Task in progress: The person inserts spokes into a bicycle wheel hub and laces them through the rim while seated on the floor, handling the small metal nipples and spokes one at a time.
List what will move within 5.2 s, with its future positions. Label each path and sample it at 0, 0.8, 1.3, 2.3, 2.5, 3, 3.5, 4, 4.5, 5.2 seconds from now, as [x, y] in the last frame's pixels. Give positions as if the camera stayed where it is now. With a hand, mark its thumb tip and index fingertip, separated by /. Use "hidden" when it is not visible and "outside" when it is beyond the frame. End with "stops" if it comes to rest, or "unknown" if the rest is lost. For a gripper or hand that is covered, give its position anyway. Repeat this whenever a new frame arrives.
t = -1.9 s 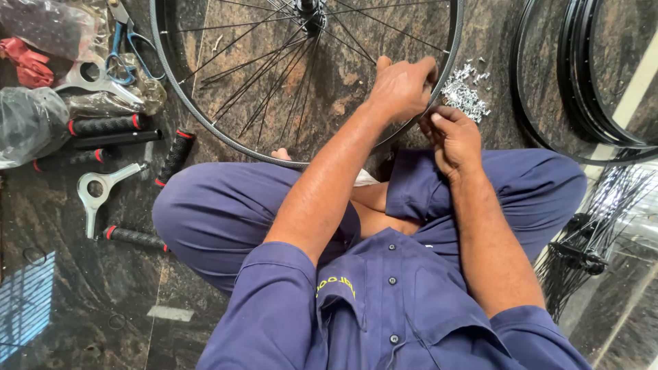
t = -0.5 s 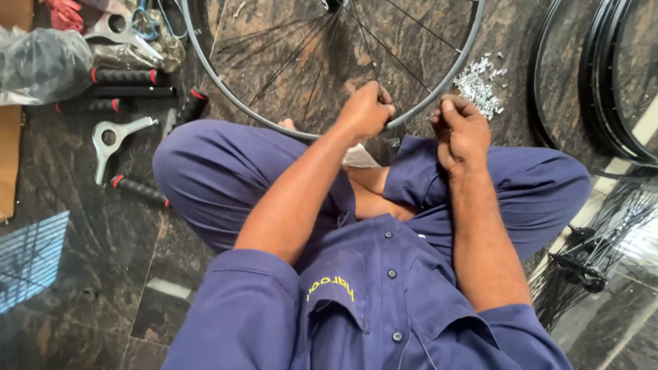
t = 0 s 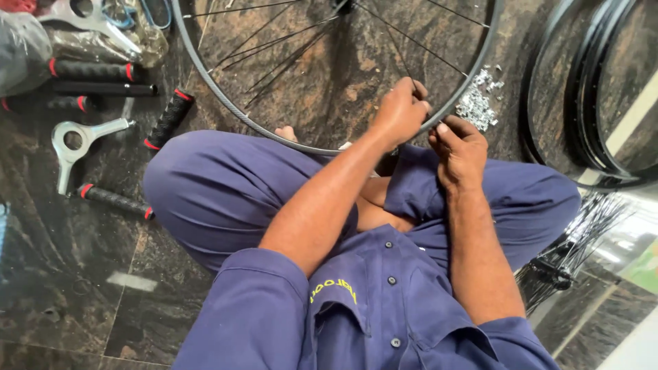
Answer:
black spoked bicycle wheel: [337, 15] [341, 18] [340, 17] outside outside outside outside outside outside outside
left hand: [424, 103]/[420, 94] [434, 102]/[429, 93] [431, 102]/[428, 94] [427, 108]/[446, 87] [427, 111]/[442, 99] [433, 109]/[447, 91] [450, 103]/[454, 90] [453, 104]/[465, 94] [451, 108]/[464, 99] [423, 34]/[425, 29]
right hand: [442, 126]/[444, 119] [443, 123]/[448, 116] [442, 122]/[445, 118] [440, 119]/[444, 114] [434, 122]/[439, 115] [443, 128]/[448, 119] [485, 111]/[496, 99] [487, 110]/[492, 100] [509, 102]/[509, 101] [481, 109]/[467, 123]

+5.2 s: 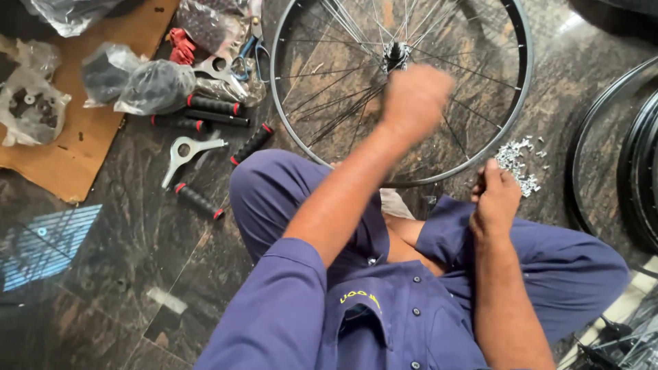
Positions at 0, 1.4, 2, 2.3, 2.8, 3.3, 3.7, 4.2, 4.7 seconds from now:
black spoked bicycle wheel: [399, 60] [388, 55] [386, 50] [390, 54] [388, 49] [389, 46] [386, 46] stops
left hand: [434, 99]/[435, 96] [361, 63]/[362, 45] [367, 59]/[370, 49] [372, 60]/[368, 47] [368, 62]/[361, 53] [370, 60]/[364, 51] [360, 55]/[357, 46] [361, 55]/[359, 48] [385, 55]/[373, 46]
right hand: [490, 161]/[479, 174] [388, 88]/[384, 94] [379, 60]/[376, 61] [396, 58]/[383, 74] [385, 100]/[389, 88] [384, 83]/[381, 79] [403, 120]/[403, 109] [375, 88]/[372, 70] [389, 125]/[397, 125]

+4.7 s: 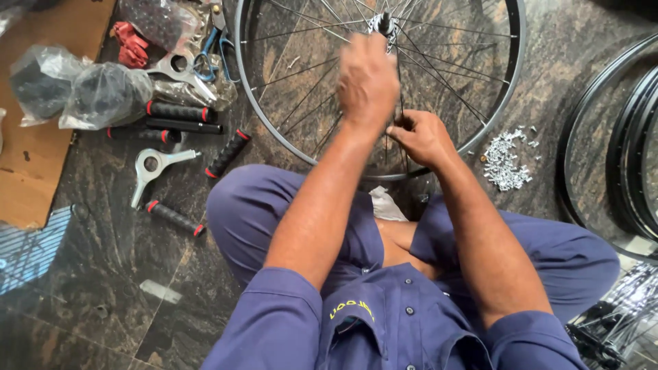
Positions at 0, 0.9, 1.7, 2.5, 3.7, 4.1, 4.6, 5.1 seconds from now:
black spoked bicycle wheel: [380, 37] [382, 57] [369, 56] [359, 62] [358, 56] [362, 53] stops
left hand: [388, 57]/[374, 47] [411, 133]/[405, 127] [435, 150]/[431, 151] [447, 129]/[447, 131] [453, 138]/[456, 137] [453, 139]/[452, 141] stops
right hand: [391, 129]/[399, 127] [460, 151]/[466, 154] [458, 169]/[460, 170] [464, 160]/[467, 154] [457, 150]/[461, 146] [455, 152]/[461, 144] [455, 155]/[460, 147] [455, 157]/[459, 150]

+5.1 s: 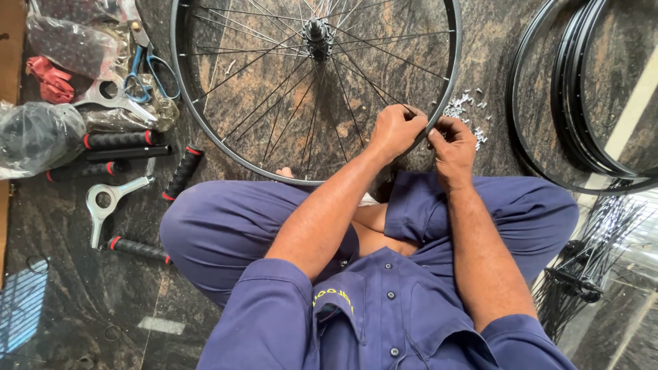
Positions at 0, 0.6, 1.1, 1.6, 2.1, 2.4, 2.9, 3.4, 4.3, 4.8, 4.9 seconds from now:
black spoked bicycle wheel: [317, 41] [318, 41] [320, 41] [319, 42] [321, 42] [321, 43] [325, 40] [317, 46] [308, 56] stops
left hand: [425, 118]/[424, 120] [427, 116]/[424, 118] [426, 118]/[422, 124] [427, 118]/[426, 118] [428, 117]/[424, 121] [428, 117]/[422, 125] [407, 123]/[401, 119] [400, 131]/[390, 121] [401, 121]/[393, 112] stops
right hand: [429, 131]/[432, 123] [443, 129]/[445, 124] [445, 128]/[444, 123] [447, 123]/[446, 127] [435, 126]/[432, 127] [434, 128]/[430, 128] [437, 121]/[434, 121] [432, 121]/[429, 124] [412, 140]/[414, 135] stops

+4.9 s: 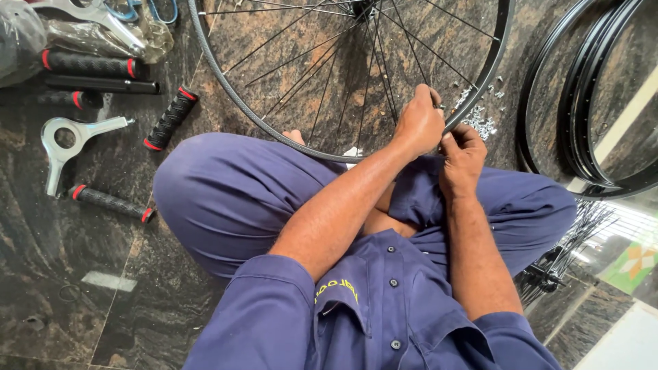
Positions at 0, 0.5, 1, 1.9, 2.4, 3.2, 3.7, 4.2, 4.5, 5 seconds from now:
black spoked bicycle wheel: [355, 14] [359, 3] outside outside outside outside outside outside outside outside
left hand: [439, 110]/[433, 101] [457, 101]/[455, 93] [441, 115]/[453, 95] [436, 109]/[452, 94] [445, 111]/[460, 96] [443, 110]/[461, 96] [457, 114]/[456, 96] outside outside outside
right hand: [444, 132]/[447, 128] [442, 130]/[444, 127] [439, 128]/[444, 120] [462, 122]/[466, 114] [474, 119]/[479, 109] [481, 113]/[486, 100] [485, 107]/[490, 95] [541, 114]/[560, 105] [572, 107]/[613, 84] [586, 46]/[538, 56]

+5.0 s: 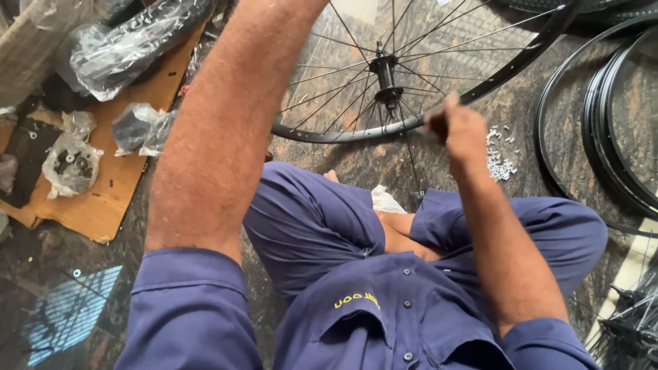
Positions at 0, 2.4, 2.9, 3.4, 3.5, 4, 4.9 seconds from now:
black spoked bicycle wheel: [386, 64] hidden hidden [402, 76] [408, 74] [399, 91] [372, 97]
right hand: [459, 92]/[440, 107] [488, 152]/[468, 136] [498, 122]/[483, 134] [386, 133]/[389, 124] [389, 131]/[388, 121] [386, 135]/[394, 120] [429, 132]/[437, 115]

